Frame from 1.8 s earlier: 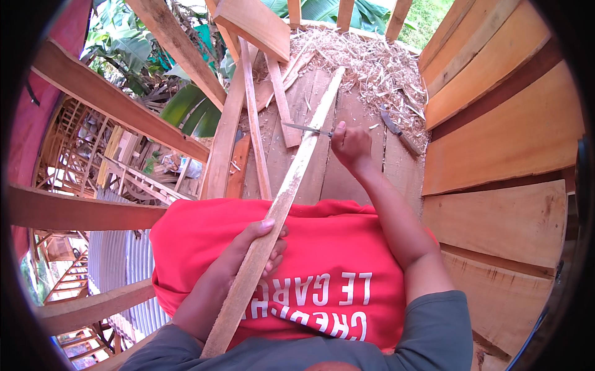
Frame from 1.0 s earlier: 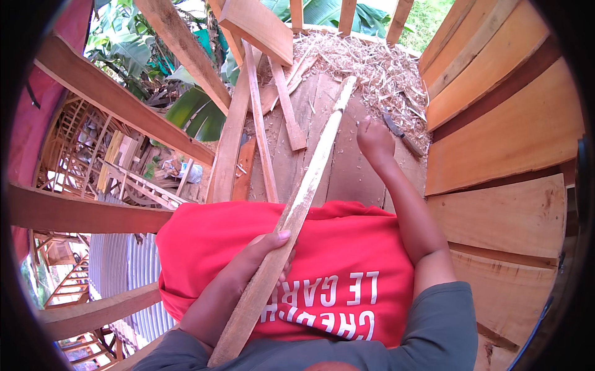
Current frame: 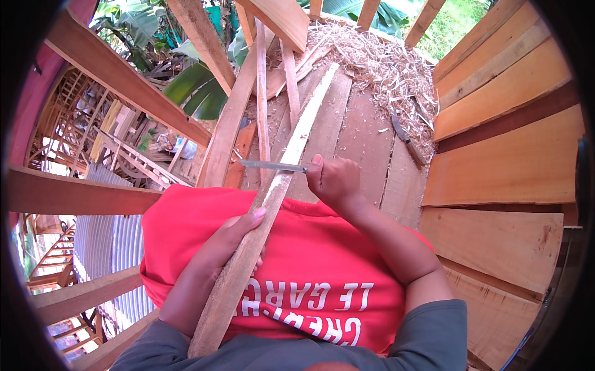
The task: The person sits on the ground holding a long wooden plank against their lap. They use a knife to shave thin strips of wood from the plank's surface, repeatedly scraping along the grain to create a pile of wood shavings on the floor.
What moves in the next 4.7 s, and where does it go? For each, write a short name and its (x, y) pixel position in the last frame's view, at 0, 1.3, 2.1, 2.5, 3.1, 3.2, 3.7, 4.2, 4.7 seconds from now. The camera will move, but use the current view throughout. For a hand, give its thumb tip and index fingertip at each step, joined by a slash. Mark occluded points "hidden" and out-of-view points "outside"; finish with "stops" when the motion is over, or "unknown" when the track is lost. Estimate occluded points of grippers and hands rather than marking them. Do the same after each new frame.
long wooden plank with a pale edge: (277, 188) (277, 199) (291, 199) (298, 200) (296, 200) (297, 197) (292, 191) (288, 196) (292, 203)
narrow-bladed knife with dark handle: (294, 168) (360, 148) (360, 148) (360, 148) (360, 148) (360, 148) (362, 150) (353, 141) (358, 145)
left hand: (262, 209)/(267, 232) (260, 218)/(267, 236) (261, 228)/(269, 245) (262, 234)/(270, 249) (264, 228)/(270, 245) (264, 226)/(270, 242) (264, 218)/(270, 235) (268, 223)/(273, 239) (278, 229)/(278, 243)
right hand: (320, 150)/(327, 166) (315, 234)/(310, 223) unknown

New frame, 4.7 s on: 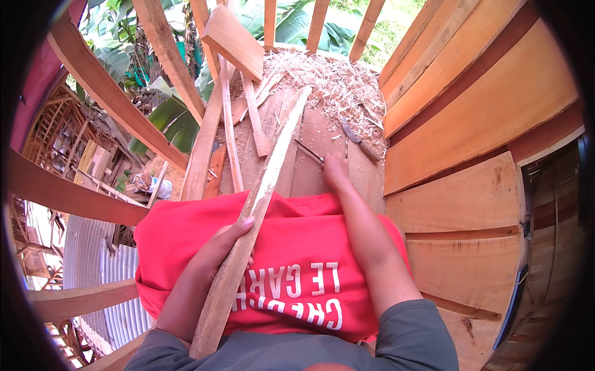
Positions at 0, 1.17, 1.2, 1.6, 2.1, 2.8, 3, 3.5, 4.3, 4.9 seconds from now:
long wooden plank with a pale edge: (259, 198) (271, 207) (271, 207) (272, 207) (273, 207) (252, 204) stops
narrow-bladed knife with dark handle: (318, 158) (308, 145) (309, 145) (344, 127) (388, 119) (297, 157) (281, 183) (272, 193) (276, 185) (272, 189)
left hand: (250, 218)/(253, 236) (265, 228)/(268, 245) (265, 228)/(268, 245) (265, 228)/(267, 246) (266, 227)/(270, 243) (260, 219)/(258, 232) (266, 226)/(260, 235) (263, 227)/(255, 235) (263, 224)/(254, 236) (260, 223)/(254, 232)
right hand: (325, 163)/(328, 157) (310, 144)/(312, 159) (310, 143)/(312, 159) (341, 130)/(339, 142) (388, 127)/(393, 125) (302, 166)/(308, 169) (292, 170)/(305, 187) (284, 178)/(296, 191) (290, 171)/(302, 187) (290, 164)/(300, 180)

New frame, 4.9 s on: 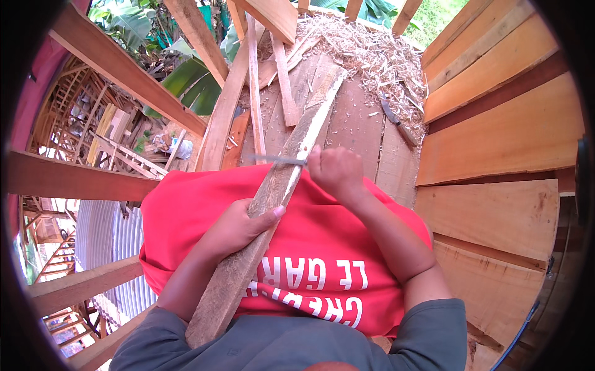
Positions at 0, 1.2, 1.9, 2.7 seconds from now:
narrow-bladed knife with dark handle: (297, 162) (308, 148) (313, 132) (305, 140)
right hand: (323, 140)/(332, 158) (326, 139)/(335, 156) (326, 125)/(335, 142) (321, 133)/(330, 147)

